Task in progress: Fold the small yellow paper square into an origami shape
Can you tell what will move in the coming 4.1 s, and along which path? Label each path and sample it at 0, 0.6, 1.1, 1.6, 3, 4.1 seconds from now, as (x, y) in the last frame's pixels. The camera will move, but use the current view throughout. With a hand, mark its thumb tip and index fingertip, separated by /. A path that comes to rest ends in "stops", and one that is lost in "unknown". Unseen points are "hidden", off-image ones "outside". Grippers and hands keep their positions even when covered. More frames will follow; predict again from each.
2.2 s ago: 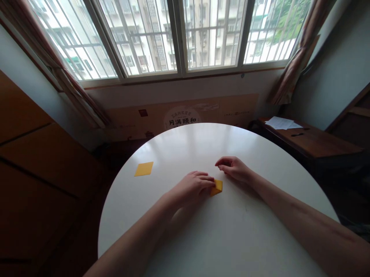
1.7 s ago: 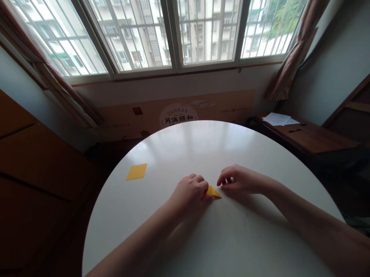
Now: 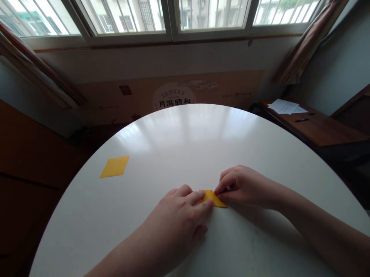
left hand: (204, 225)/(215, 213) (206, 229)/(215, 204) (207, 228)/(218, 207) (211, 234)/(217, 209) (201, 198)/(205, 192) (202, 207)/(203, 199)
right hand: (220, 198)/(215, 200) (220, 198)/(215, 201) (219, 199)/(216, 202) (219, 200)/(217, 205) (220, 202)/(217, 201) (220, 210)/(208, 202)

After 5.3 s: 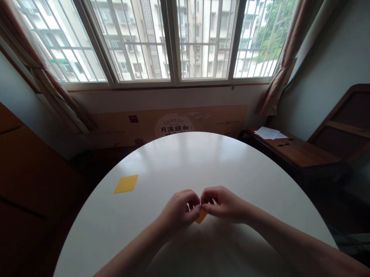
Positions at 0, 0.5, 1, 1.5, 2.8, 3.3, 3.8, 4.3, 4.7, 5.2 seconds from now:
folded yellow origami paper: (201, 215) (200, 216) (193, 208) (197, 205) (201, 207) (205, 183) (192, 188) (202, 200) (200, 206) (205, 216)
left hand: (196, 208)/(198, 211) (197, 210)/(198, 212) (193, 202)/(191, 203) (196, 198)/(192, 202) (193, 206)/(194, 208) (196, 188)/(199, 196) (195, 187)/(200, 195) (201, 197)/(205, 193) (196, 193)/(197, 183) (196, 218)/(209, 225)
right hand: (204, 209)/(203, 210) (208, 213)/(210, 214) (211, 189)/(210, 191) (203, 195)/(204, 200) (205, 198)/(206, 203) (214, 184)/(210, 187) (201, 205)/(196, 201) (209, 199)/(198, 193) (205, 210)/(205, 213) (211, 224)/(210, 225)

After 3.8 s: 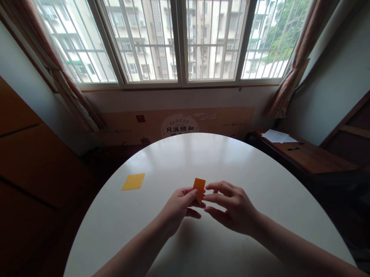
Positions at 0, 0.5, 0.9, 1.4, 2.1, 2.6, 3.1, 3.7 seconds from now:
folded yellow origami paper: (199, 189) (208, 202) (206, 208) (212, 219) (216, 222) (213, 219) (216, 223) (216, 222)
left hand: (202, 188)/(207, 196) (208, 199)/(211, 195) (202, 194)/(203, 184) (203, 219)/(216, 227) (202, 225)/(219, 233) (203, 229)/(217, 238) (204, 228)/(219, 236) (204, 232)/(215, 246)
right hand: (208, 207)/(203, 202) (216, 201)/(205, 195) (212, 211)/(211, 215) (217, 227)/(216, 228) (223, 227)/(218, 228) (220, 222)/(219, 226) (224, 231)/(220, 235) (221, 227)/(220, 231)

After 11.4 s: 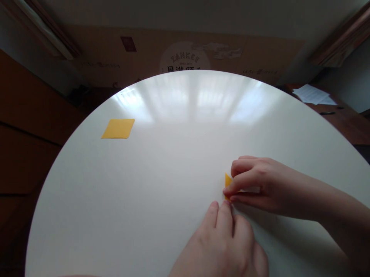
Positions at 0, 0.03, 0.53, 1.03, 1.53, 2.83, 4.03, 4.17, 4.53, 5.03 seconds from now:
folded yellow origami paper: (228, 185) (228, 185) (228, 187) (231, 186) hidden (218, 188) (216, 181) (216, 181) (228, 163) (230, 172)
left hand: (243, 240)/(242, 238) (243, 239)/(241, 238) (241, 240)/(235, 244) (236, 226)/(235, 229) (221, 194)/(217, 204) (215, 184)/(216, 179) (207, 178)/(205, 177) (208, 178)/(206, 179) (221, 166)/(215, 170) (227, 168)/(221, 175)
right hand: (232, 197)/(230, 201) (232, 198)/(230, 201) (239, 191)/(227, 200) (246, 175)/(227, 171) (245, 167)/(230, 164) (240, 173)/(229, 172) (225, 191)/(220, 181) (224, 191)/(219, 182) (233, 167)/(228, 165) (235, 171)/(228, 171)

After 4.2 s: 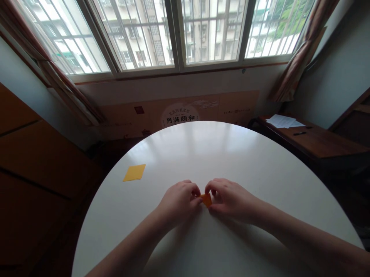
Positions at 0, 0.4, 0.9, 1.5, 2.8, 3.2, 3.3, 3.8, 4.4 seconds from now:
folded yellow origami paper: (206, 200) (208, 184) (208, 189) (203, 188) (207, 205) (207, 202) (207, 202) (207, 200) (207, 199)
left hand: (200, 198)/(200, 201) (204, 187)/(202, 191) (206, 187)/(205, 193) (201, 183)/(202, 187) (198, 215)/(204, 210) (200, 224)/(210, 208) (199, 223)/(209, 208) (198, 222)/(211, 208) (199, 218)/(210, 207)
right hand: (212, 207)/(208, 201) (209, 186)/(209, 186) (208, 187)/(207, 189) (209, 196)/(205, 186) (212, 203)/(210, 206) (213, 201)/(211, 205) (214, 201)/(211, 206) (214, 198)/(208, 205) (214, 199)/(208, 204)

